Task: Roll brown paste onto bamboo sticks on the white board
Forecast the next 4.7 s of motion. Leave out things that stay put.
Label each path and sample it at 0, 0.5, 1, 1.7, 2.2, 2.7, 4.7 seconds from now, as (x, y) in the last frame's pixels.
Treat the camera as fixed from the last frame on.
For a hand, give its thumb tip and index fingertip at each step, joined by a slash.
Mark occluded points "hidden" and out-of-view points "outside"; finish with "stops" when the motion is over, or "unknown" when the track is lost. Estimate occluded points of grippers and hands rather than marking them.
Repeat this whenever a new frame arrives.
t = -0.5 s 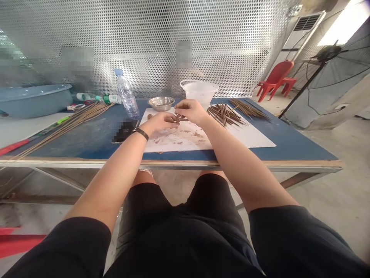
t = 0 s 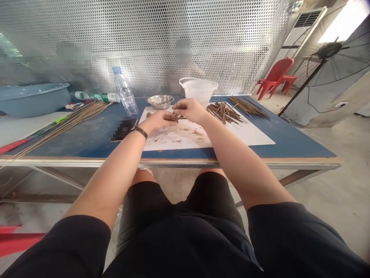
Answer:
left hand: (180, 127)/(178, 123) (179, 125)/(177, 121) (179, 122)/(177, 120) (178, 120)/(176, 119) (177, 124)/(176, 117) unknown
right hand: (172, 113)/(173, 110) (174, 107)/(175, 105) (172, 107)/(174, 106) (174, 108)/(177, 111) (172, 115)/(175, 117) (173, 109)/(177, 113) (172, 128)/(174, 126)

